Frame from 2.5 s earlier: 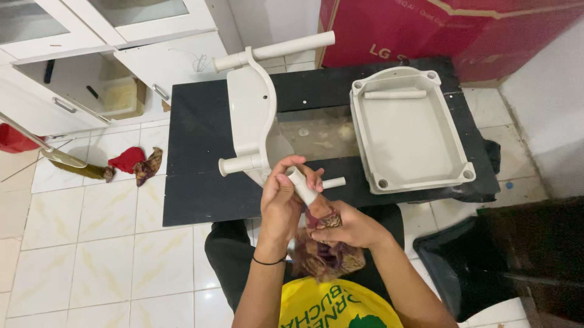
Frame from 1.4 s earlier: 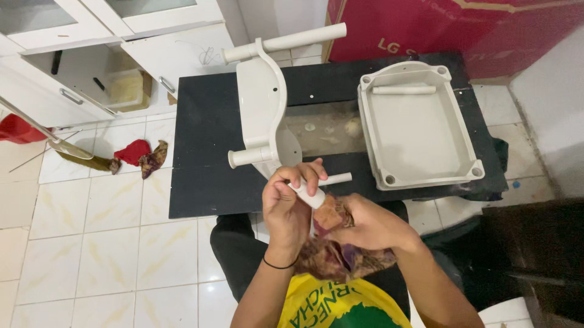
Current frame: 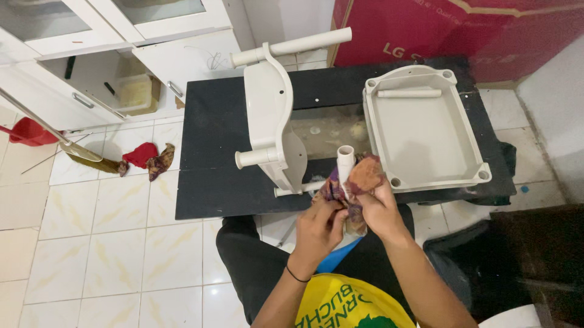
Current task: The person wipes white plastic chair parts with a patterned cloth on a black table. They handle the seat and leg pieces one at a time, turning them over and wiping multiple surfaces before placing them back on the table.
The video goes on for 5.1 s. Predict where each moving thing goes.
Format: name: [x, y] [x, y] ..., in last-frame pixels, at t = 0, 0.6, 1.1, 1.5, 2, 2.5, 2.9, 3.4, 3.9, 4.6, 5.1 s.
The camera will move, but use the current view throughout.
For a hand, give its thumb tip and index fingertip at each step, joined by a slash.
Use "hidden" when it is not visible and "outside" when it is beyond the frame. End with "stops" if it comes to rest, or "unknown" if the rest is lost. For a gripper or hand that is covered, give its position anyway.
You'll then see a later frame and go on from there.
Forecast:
patterned cloth: [358, 187] [365, 189] [357, 197] [334, 196] [335, 216] [321, 204] [335, 184] [381, 236] [413, 174] [407, 143] [398, 135]
white plastic leg tube: [346, 178] [346, 191] [341, 206] [343, 179] [356, 194] [343, 161] [378, 164] [331, 175] [399, 131] [401, 106] [404, 99]
left hand: [344, 207]/[337, 204] [345, 207]/[347, 197] [345, 202]/[352, 193] [333, 207]/[339, 213] [341, 205]/[352, 222] [328, 203]/[333, 193] [342, 199]/[338, 193] [342, 182]/[340, 171] [392, 161]/[388, 148] [387, 154]/[384, 146] [382, 155]/[380, 147]
right hand: [353, 184]/[351, 174] [355, 173]/[352, 165] [344, 179]/[341, 168] [343, 186]/[338, 180] [372, 169]/[355, 177] [331, 200]/[331, 198] [351, 193]/[349, 190] [368, 214]/[359, 196] [446, 143]/[443, 142] [429, 107]/[427, 111] [424, 108]/[436, 107]

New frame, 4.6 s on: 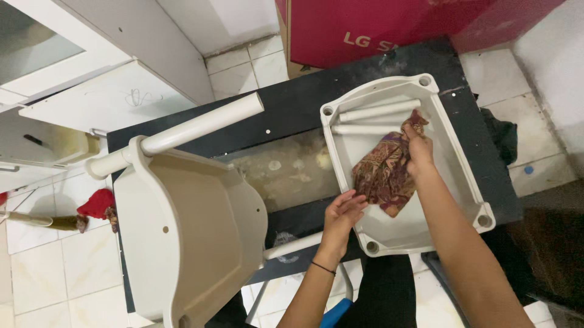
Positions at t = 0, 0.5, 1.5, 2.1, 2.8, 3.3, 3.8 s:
patterned cloth: [385, 171] [373, 164] [198, 232] [263, 239] [267, 258] [276, 267] [279, 257]
white plastic tray with feet: [192, 232] [192, 232] [163, 211] [214, 178] [221, 189] [223, 182] [227, 181]
white plastic leg tube: [204, 125] [204, 125] [204, 125] [283, 125] [273, 229] [306, 230] [312, 236]
left hand: [359, 208]/[355, 192] [352, 210]/[350, 196] [164, 278]/[112, 258] [226, 294]/[173, 272] [251, 299]/[211, 294] [257, 290]/[238, 286] [247, 317]/[226, 299]
right hand: [406, 125]/[405, 129] [401, 131]/[416, 125] [177, 203]/[170, 202] [249, 248]/[252, 237] [270, 282]/[269, 284] [269, 277]/[265, 262] [272, 264]/[271, 250]

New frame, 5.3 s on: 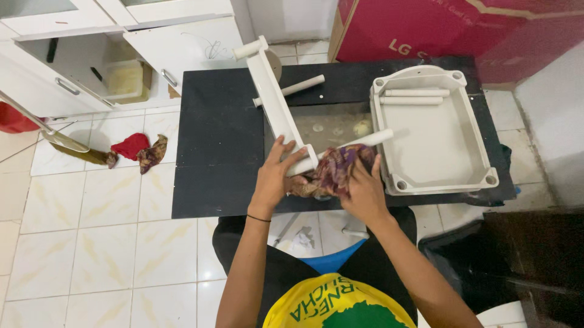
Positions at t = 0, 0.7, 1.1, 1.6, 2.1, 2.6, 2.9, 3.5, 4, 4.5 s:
patterned cloth: [336, 170] [339, 158] [329, 164] [321, 163] [326, 156] [308, 163] [329, 162] [333, 166] [352, 159] [354, 184]
white plastic leg tube: [356, 146] [351, 153] [356, 158] [354, 158] [351, 153] [350, 151] [349, 154] [340, 162] [349, 163] [345, 164]
left hand: [303, 180]/[305, 148] [296, 179]/[301, 152] [301, 177]/[308, 150] [301, 178]/[305, 149] [297, 176]/[299, 147] [289, 172]/[293, 146] [295, 177]/[296, 150] [300, 179]/[300, 145] [312, 176]/[308, 146] [309, 181]/[301, 149]
right hand: [338, 188]/[338, 165] [338, 176]/[334, 162] [318, 170]/[322, 159] [309, 166]/[318, 159] [302, 170]/[309, 157] [299, 191]/[295, 168] [319, 182]/[320, 159] [324, 174]/[331, 167] [346, 172]/[357, 166] [341, 173]/[343, 163]

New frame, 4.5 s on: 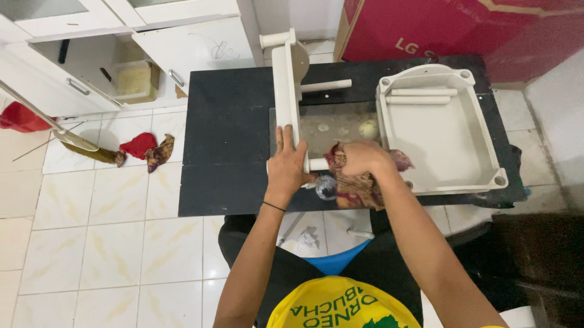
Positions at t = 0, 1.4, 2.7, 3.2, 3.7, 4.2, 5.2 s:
patterned cloth: [358, 182] [358, 156] [331, 162] [356, 157] [380, 192] [351, 180] [367, 177]
white plastic tray with feet: [288, 105] [284, 102] [275, 105] [276, 100] [281, 121] [285, 121] [284, 126]
white plastic leg tube: [349, 162] [346, 161] [339, 159] [347, 161] [353, 177] stops
left hand: [313, 179]/[305, 147] [307, 176]/[298, 146] [303, 174]/[295, 143] [310, 178]/[298, 146] [314, 194]/[302, 165] [317, 201]/[307, 168] [320, 201]/[306, 173]
right hand: [345, 172]/[347, 161] [350, 171]/[359, 162] [309, 170]/[315, 162] [351, 168]/[361, 160] [365, 182]/[368, 174] [327, 194]/[332, 185] [372, 164]/[377, 166]

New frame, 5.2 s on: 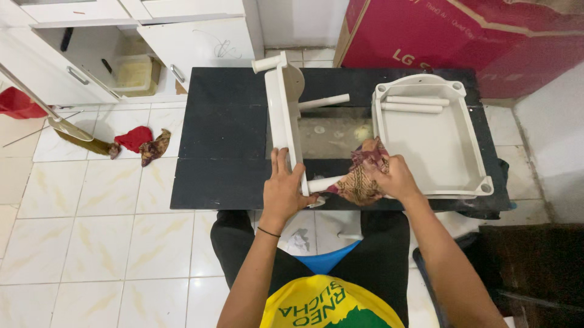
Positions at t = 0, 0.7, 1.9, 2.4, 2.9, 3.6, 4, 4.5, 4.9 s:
patterned cloth: [363, 176] [387, 169] [351, 156] stops
white plastic tray with feet: [285, 123] [285, 121] [287, 122] [303, 127] [302, 129] [301, 132] stops
left hand: [315, 199]/[304, 171] [315, 198]/[304, 171] [316, 199]/[305, 171] [322, 203]/[308, 176] [323, 204]/[307, 178] [325, 206]/[309, 177] [321, 206]/[304, 178] [322, 206]/[304, 180] [318, 206]/[299, 179]
right hand: [368, 166]/[373, 168] [408, 162]/[391, 154] [332, 202]/[324, 174] [347, 198]/[347, 190] [345, 201]/[345, 192] [348, 201]/[348, 193] [343, 191]/[344, 189] [345, 200]/[343, 191] [336, 190]/[337, 190]

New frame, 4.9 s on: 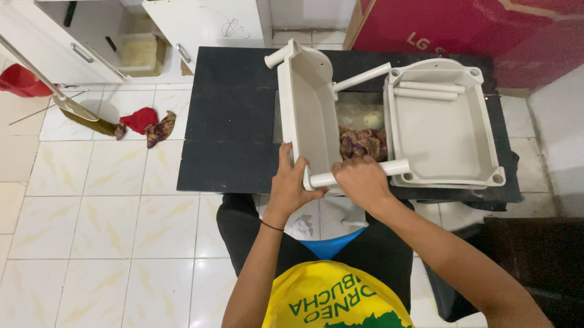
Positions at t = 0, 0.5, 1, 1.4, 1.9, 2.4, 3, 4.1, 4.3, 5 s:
white plastic tray with feet: [308, 114] [312, 113] [312, 109] [320, 101] [328, 96] [334, 103] stops
white plastic leg tube: [360, 173] [369, 175] [376, 171] [402, 160] [446, 135] [446, 107] [434, 82] [432, 85] [432, 86] [449, 79]
left hand: [326, 190]/[308, 162] [330, 189]/[313, 161] [336, 185]/[320, 156] [353, 176]/[339, 145] [370, 160]/[353, 125] [426, 128]/[415, 104] [410, 124]/[393, 104] [410, 127]/[394, 106] [410, 127]/[394, 105] [392, 93]/[380, 58]
right hand: [345, 175]/[347, 175] [357, 185]/[356, 179] [356, 182]/[356, 175] [376, 171]/[380, 157] [417, 150]/[417, 136] [421, 127]/[421, 113] [406, 106]/[407, 89] [401, 113]/[401, 87] [400, 114]/[403, 85] [369, 108]/[369, 89]

